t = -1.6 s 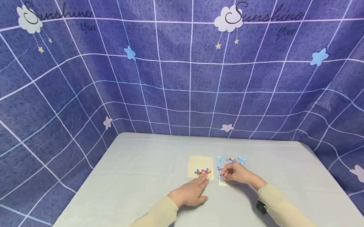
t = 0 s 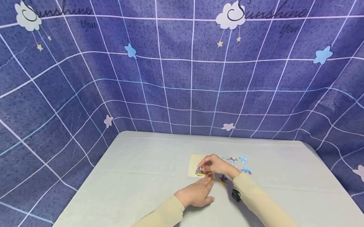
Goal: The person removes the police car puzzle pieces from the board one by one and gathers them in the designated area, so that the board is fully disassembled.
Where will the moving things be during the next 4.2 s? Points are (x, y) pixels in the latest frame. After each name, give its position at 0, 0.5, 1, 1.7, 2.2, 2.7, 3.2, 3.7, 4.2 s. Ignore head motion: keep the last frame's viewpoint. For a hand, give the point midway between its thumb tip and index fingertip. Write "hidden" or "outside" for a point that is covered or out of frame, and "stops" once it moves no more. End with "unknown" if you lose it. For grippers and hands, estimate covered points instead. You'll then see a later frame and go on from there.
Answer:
purple, red and yellow edge puzzle piece: (201, 172) (205, 169) (226, 172) (237, 181) (237, 181) (237, 182) hidden hidden hidden
right hand: (197, 169) (202, 165) (224, 169) (233, 179) (231, 179) (217, 168) (205, 172) (206, 172) (208, 168)

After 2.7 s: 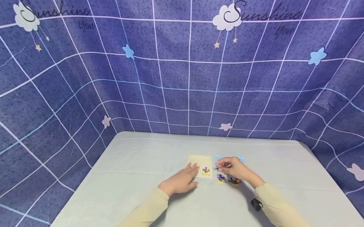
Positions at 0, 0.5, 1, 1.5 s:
left hand: (194, 175) (186, 168) unknown
right hand: (214, 167) (203, 171) (203, 172) (205, 168)

